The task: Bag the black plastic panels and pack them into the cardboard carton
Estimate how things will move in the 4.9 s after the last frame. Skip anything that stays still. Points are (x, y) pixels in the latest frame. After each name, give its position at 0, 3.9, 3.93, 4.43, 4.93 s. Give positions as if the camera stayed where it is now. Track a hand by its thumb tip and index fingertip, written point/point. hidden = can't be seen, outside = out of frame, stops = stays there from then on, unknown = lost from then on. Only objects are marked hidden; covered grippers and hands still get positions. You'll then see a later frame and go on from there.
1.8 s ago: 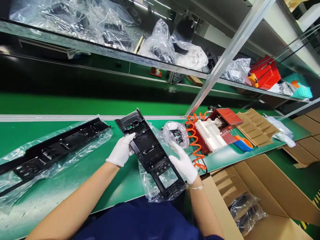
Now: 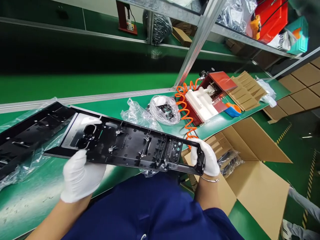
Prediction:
long black plastic panel: (130, 143) hidden hidden (90, 145) (89, 145)
right hand: (200, 142)/(189, 139) (174, 113)/(170, 105) (174, 113)/(171, 105) (166, 112)/(167, 112) (168, 109)/(166, 112)

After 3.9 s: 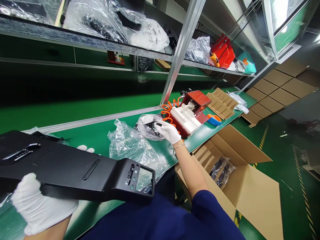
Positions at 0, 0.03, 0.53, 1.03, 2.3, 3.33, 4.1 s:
long black plastic panel: hidden hidden (74, 170) (74, 171) (118, 162) (125, 164) (162, 133)
right hand: (161, 128)/(157, 122) (161, 129)/(157, 122) (153, 129)/(154, 128) (155, 126)/(153, 129) (101, 137)/(104, 138) (77, 139)/(84, 132) (198, 152)/(197, 147)

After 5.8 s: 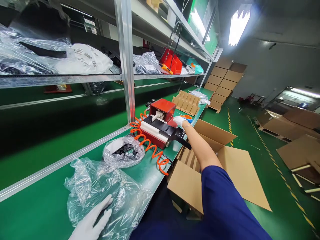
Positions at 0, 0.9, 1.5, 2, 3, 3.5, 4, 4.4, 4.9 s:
long black plastic panel: hidden (168, 130) (168, 130) (168, 130) (169, 130) (188, 137) (161, 171) (1, 185) (0, 184)
left hand: (109, 207)/(112, 198) (109, 210)/(114, 197) (110, 211)/(115, 198) (110, 211)/(114, 198) (112, 211)/(116, 197) (109, 212)/(111, 196) outside (28, 224)/(22, 220) (27, 220)/(21, 218)

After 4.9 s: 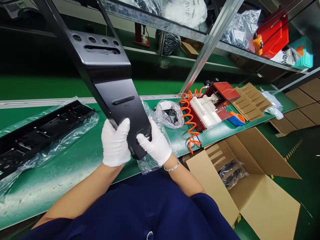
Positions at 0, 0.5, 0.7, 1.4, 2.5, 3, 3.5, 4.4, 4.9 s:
long black plastic panel: (116, 92) (125, 88) (140, 81) (138, 88) (131, 112) hidden hidden (157, 129) (165, 126)
right hand: (134, 136)/(141, 116) (151, 127)/(153, 115) (152, 130)/(163, 112) (151, 131)/(157, 114) (137, 143)/(147, 149) (158, 126)/(150, 144) (172, 126)/(160, 135) (191, 134)/(201, 120) (211, 132)/(212, 132)

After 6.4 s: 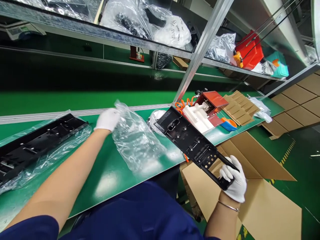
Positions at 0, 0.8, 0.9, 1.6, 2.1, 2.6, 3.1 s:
long black plastic panel: (193, 143) (168, 146) (168, 147) (154, 143) (143, 139) (139, 138) (140, 139)
clear plastic bag: (136, 139) (117, 115) (117, 118) (131, 132) (137, 134) (134, 135) (140, 140)
left hand: (120, 113)/(121, 118) (128, 128)/(127, 131) (131, 132)/(130, 135) (151, 160)/(147, 166) (169, 179)/(164, 183) (169, 173)/(166, 176) (161, 176)/(158, 180)
right hand: (227, 168)/(231, 157) (201, 158)/(202, 149) (200, 157)/(200, 149) (190, 157)/(190, 147) (172, 148)/(174, 139) (161, 145)/(165, 137) (186, 143)/(183, 143)

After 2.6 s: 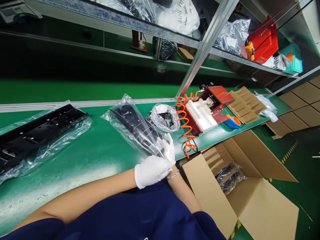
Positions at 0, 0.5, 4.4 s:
long black plastic panel: (38, 137) (38, 137) (116, 125)
clear plastic bag: (135, 129) (140, 134) hidden
left hand: (169, 168)/(166, 171) (161, 171)/(158, 174) (116, 125)/(113, 116)
right hand: (162, 140)/(167, 132) (188, 139)/(185, 139) (150, 149)/(160, 133)

